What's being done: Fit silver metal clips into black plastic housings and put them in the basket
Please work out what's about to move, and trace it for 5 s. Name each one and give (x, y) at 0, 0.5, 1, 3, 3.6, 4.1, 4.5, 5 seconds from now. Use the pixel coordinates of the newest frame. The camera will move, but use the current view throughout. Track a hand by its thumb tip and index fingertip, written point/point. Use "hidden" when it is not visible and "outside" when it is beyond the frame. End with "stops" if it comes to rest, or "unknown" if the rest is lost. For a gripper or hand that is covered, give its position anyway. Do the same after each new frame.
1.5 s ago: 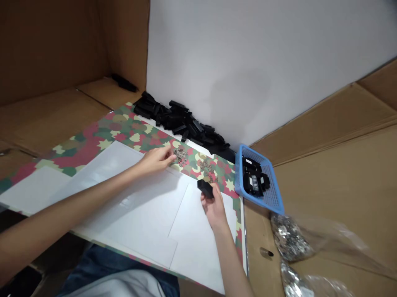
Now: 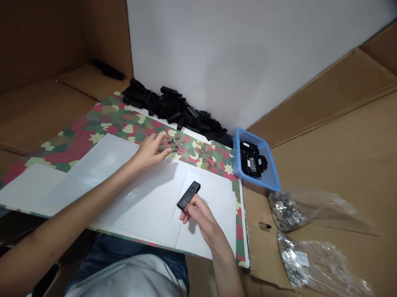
black plastic housing: (189, 196) (218, 204) (221, 209) (150, 188) (144, 187) (147, 184) (151, 186) (156, 193)
silver metal clip: hidden hidden hidden hidden hidden hidden (213, 149) (193, 173)
left hand: (171, 148)/(170, 140) (211, 166)/(210, 164) (216, 166)/(212, 160) (153, 191)/(153, 184) (144, 188)/(146, 191) (144, 184)/(147, 189) (151, 187)/(153, 191) (160, 197)/(159, 189)
right hand: (189, 203)/(185, 210) (215, 215)/(211, 222) (223, 219)/(215, 224) (211, 163)/(211, 162) (202, 151)/(204, 148) (214, 149)/(213, 153) (216, 152)/(215, 153) (196, 174)/(195, 179)

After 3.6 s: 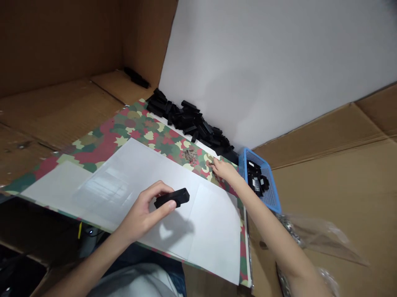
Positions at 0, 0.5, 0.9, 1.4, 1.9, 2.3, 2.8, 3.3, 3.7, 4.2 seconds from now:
black plastic housing: (173, 198) (177, 196) (179, 198) (183, 205) (184, 208) (186, 228) (186, 229) (186, 229) (190, 223) (184, 222)
silver metal clip: hidden hidden (225, 166) (210, 188) (209, 201) (203, 214) (201, 213) (197, 217) (205, 222) (196, 223)
left hand: (174, 200)/(173, 202) (175, 196)/(175, 201) (181, 199)/(179, 202) (188, 210)/(185, 202) (187, 216)/(184, 205) (187, 235)/(184, 220) (186, 235)/(184, 222) (189, 237)/(184, 221) (185, 227)/(184, 211) (193, 223)/(182, 228)
right hand: (212, 165)/(213, 162) (225, 165)/(223, 169) (228, 169)/(227, 170) (212, 189)/(211, 193) (213, 200)/(212, 201) (207, 213)/(206, 211) (203, 216)/(201, 212) (204, 217)/(203, 207) (200, 226)/(202, 223) (200, 225)/(195, 226)

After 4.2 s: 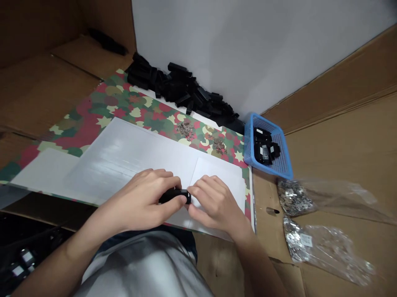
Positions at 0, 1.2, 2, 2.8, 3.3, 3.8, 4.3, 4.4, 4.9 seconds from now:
black plastic housing: (175, 196) (175, 208) (176, 212) (175, 214) (175, 218) (175, 217) (201, 201) (213, 194) (217, 197)
silver metal clip: (188, 196) hidden (194, 211) (196, 207) (196, 212) (198, 207) hidden hidden hidden
left hand: (184, 197)/(173, 202) (186, 208)/(184, 210) (184, 211)/(185, 213) (190, 199)/(184, 212) (193, 203)/(183, 215) (198, 204)/(184, 213) (207, 189)/(201, 189) (198, 158)/(194, 157) (187, 134)/(188, 136)
right hand: (192, 198)/(189, 199) (188, 219)/(194, 208) (195, 217)/(195, 212) (198, 210)/(198, 209) (199, 216)/(197, 227) (194, 227)/(195, 208) (206, 204)/(204, 191) (221, 198)/(218, 188) (225, 203)/(222, 193)

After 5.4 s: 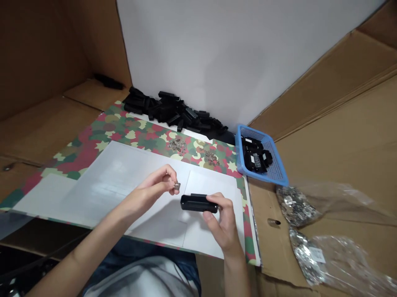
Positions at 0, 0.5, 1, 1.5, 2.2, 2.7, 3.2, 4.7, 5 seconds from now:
black plastic housing: (199, 203) (192, 207) (192, 210) (194, 216) (189, 216) (189, 217) (189, 218) (186, 225) (183, 231)
silver metal clip: hidden (211, 209) (211, 212) (216, 219) hidden hidden hidden hidden hidden
silver metal clip: (177, 187) (167, 196) (162, 195) (168, 202) (172, 200) (172, 203) (174, 204) (176, 218) hidden
left hand: (176, 181)/(175, 185) (167, 193)/(173, 195) (157, 194)/(163, 193) (168, 197)/(173, 203) (167, 203)/(172, 202) (166, 204)/(171, 203) (167, 207)/(172, 207) (173, 226)/(179, 214) (173, 234)/(181, 222)
right hand: (207, 211)/(207, 199) (200, 213)/(198, 203) (200, 217)/(197, 205) (202, 223)/(200, 211) (197, 226)/(193, 213) (195, 227)/(192, 215) (198, 226)/(190, 224) (198, 225)/(193, 214) (174, 230)/(177, 226)

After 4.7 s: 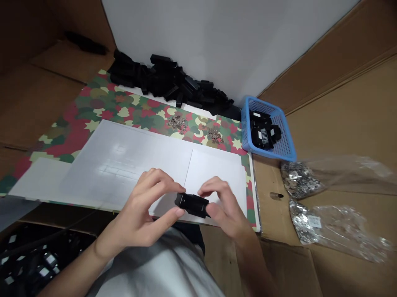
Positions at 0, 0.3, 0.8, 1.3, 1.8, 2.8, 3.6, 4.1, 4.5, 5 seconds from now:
black plastic housing: (192, 205) (189, 210) (190, 215) (189, 219) (190, 220) (191, 216) (189, 215) (193, 226) (191, 230) (187, 213)
left hand: (178, 205)/(185, 194) (178, 213)/(187, 202) (180, 216)/(188, 208) (181, 221)/(186, 215) (180, 224)/(185, 220) (182, 221)/(181, 215) (175, 218)/(178, 213) (178, 220)/(193, 204) (177, 226)/(188, 221) (173, 205)/(178, 198)
right hand: (205, 204)/(199, 193) (180, 209)/(182, 205) (182, 214)/(186, 209) (182, 218)/(188, 213) (183, 220)/(190, 215) (187, 218)/(180, 210) (178, 222)/(181, 214) (196, 218)/(185, 240) (193, 221)/(182, 245) (195, 202)/(173, 208)

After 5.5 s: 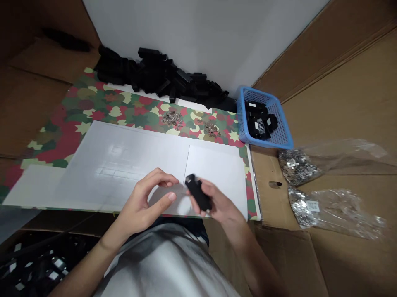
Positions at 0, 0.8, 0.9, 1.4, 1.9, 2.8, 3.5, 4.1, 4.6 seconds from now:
black plastic housing: (198, 192) (216, 162) (216, 161) (220, 162) (192, 182) (186, 184) (185, 185) (184, 185) (180, 191)
silver metal clip: (188, 179) (209, 159) (211, 157) (221, 148) (190, 164) (184, 166) (183, 167) (182, 167) (172, 176)
small white sticker: hidden hidden hidden (188, 195) (183, 188) (183, 186) (182, 186) (182, 186) (177, 190)
left hand: (174, 191)/(178, 185) (186, 204)/(192, 197) (186, 204)/(192, 196) (180, 198)/(184, 198) (180, 184)/(174, 176) (180, 183)/(172, 182) (181, 183)/(170, 184) (181, 183)/(170, 185) (185, 191)/(182, 174)
right hand: (201, 181)/(188, 189) (218, 157)/(215, 163) (218, 157)/(215, 164) (227, 157)/(214, 161) (198, 174)/(184, 178) (191, 176)/(179, 182) (189, 177)/(178, 182) (188, 177)/(179, 183) (183, 179)/(174, 186)

